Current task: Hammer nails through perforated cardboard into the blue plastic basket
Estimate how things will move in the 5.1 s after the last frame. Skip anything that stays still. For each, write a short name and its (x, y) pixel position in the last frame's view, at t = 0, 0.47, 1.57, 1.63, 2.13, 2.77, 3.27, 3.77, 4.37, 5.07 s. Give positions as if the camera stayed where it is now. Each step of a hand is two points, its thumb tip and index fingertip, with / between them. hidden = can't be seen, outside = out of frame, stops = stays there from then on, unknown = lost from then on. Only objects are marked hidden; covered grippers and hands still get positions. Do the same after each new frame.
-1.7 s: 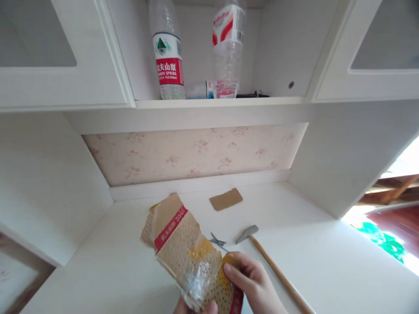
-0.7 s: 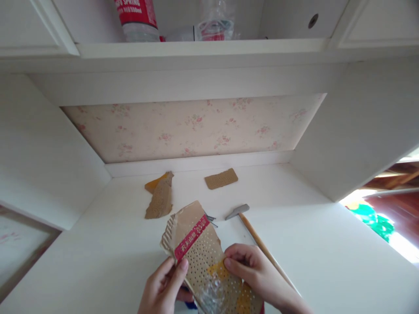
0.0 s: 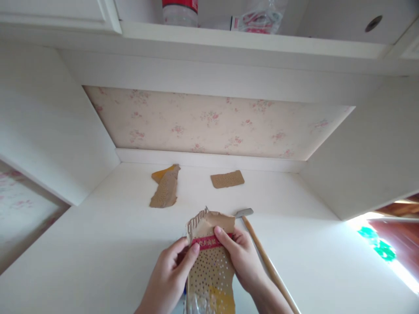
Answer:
perforated cardboard with red stripes: (211, 270) (210, 270) (200, 268) (196, 267) (176, 251) (168, 243) (169, 246) (183, 254) (178, 248) (171, 238)
left hand: (202, 246)/(200, 260) (200, 249)/(203, 256) (198, 274)/(195, 280) (195, 271)/(193, 276) (178, 258)/(177, 269) (187, 263)/(186, 268) (185, 272)/(186, 299) (204, 303)/(211, 294) (199, 285)/(210, 269) (185, 278)/(201, 265)
right hand: (218, 228)/(212, 232) (216, 248)/(209, 249) (213, 275)/(207, 274) (212, 284)/(206, 276) (211, 270)/(208, 248) (207, 263)/(199, 265) (214, 260)/(211, 264) (230, 246)/(225, 255) (224, 217)/(224, 217) (208, 214)/(210, 208)

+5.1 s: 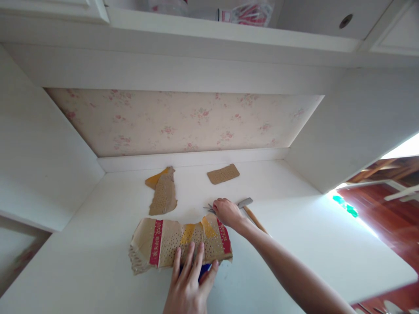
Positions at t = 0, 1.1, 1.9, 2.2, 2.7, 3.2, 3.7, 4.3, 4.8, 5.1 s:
perforated cardboard with red stripes: (182, 242) (185, 237) (182, 240) (178, 239) (175, 237) (174, 239) (175, 238) (176, 246) stops
thin metal nail: hidden (236, 251) (227, 244) (223, 242) (220, 244) (219, 245) (220, 244) (224, 247) (221, 248) (222, 245)
blue plastic basket: (204, 270) (198, 267) (197, 265) (194, 264) (187, 266) (185, 268) (184, 269) (197, 270) stops
left hand: (204, 278)/(218, 262) (204, 266)/(211, 252) (205, 262)/(212, 249) (203, 262)/(208, 250) (196, 261)/(202, 250) (193, 267)/(193, 250) (179, 269)/(181, 252) (194, 269)/(201, 253) (204, 267)/(208, 253) (204, 268)/(207, 252)
right hand: (212, 210)/(213, 204) (235, 239)/(232, 238) (226, 230)/(223, 234) (223, 229)/(221, 233) (219, 231)/(217, 236) (219, 232)/(217, 238) (221, 231)/(218, 237) stops

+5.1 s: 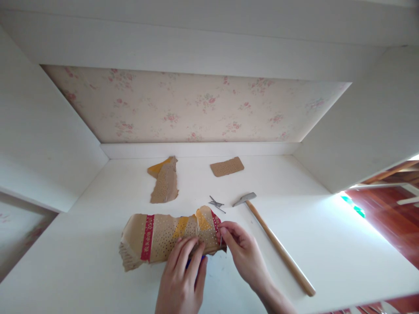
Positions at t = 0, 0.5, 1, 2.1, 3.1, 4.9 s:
wooden-handled hammer: (273, 238) (273, 238) (273, 238) (273, 238) (267, 228) hidden
thin metal nail: (221, 238) (217, 238) (208, 237) (207, 234) (212, 237) (209, 235)
left hand: (201, 259)/(205, 244) (202, 259)/(207, 246) (202, 258)/(208, 246) (205, 229)/(213, 229) (210, 232)/(210, 237) (209, 235)/(212, 242)
right hand: (222, 228)/(217, 229) (222, 234)/(218, 233) (216, 238)/(209, 237) (214, 238)/(210, 234) (260, 227)/(257, 226) unknown

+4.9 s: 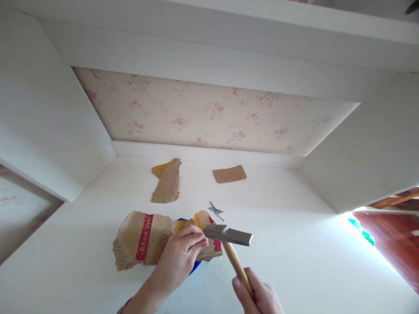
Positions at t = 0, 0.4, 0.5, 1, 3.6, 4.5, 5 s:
wooden-handled hammer: hidden hidden (238, 268) (238, 269) (234, 259) (229, 246) (233, 246)
left hand: (206, 240)/(209, 248) (205, 241)/(210, 249) (205, 240)/(209, 249) (204, 240)/(209, 249) (209, 253)/(207, 217) (208, 251)/(199, 211) (209, 252)/(199, 212)

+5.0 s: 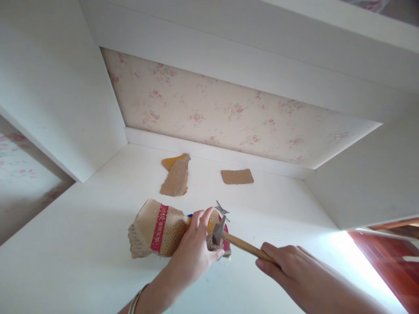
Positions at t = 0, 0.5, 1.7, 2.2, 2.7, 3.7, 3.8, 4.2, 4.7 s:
perforated cardboard with red stripes: (178, 230) (178, 232) (182, 236) (182, 236) (182, 236) (196, 229) (194, 229) (190, 226) (189, 225)
wooden-handled hammer: (248, 248) (254, 249) hidden hidden (268, 270) (261, 250) (258, 251) (255, 250) (253, 249)
thin metal nail: hidden hidden hidden (223, 206) (222, 196) (205, 288) (209, 278) (217, 240) (217, 240)
left hand: (219, 250)/(213, 209) (218, 253)/(217, 215) (220, 208)/(223, 205) (220, 208)/(219, 208) (222, 197)/(222, 197) (199, 291)/(206, 292) (205, 281)/(210, 279) (216, 239)/(217, 239) (216, 239)/(217, 240)

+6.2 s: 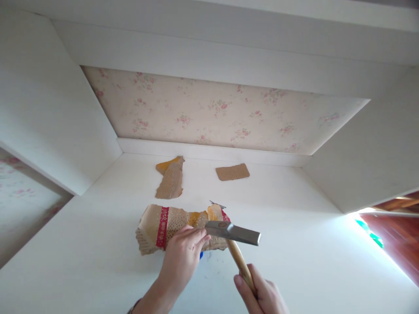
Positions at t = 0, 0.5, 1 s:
left hand: (206, 235)/(208, 244) (206, 235)/(208, 246) (205, 233)/(210, 234)

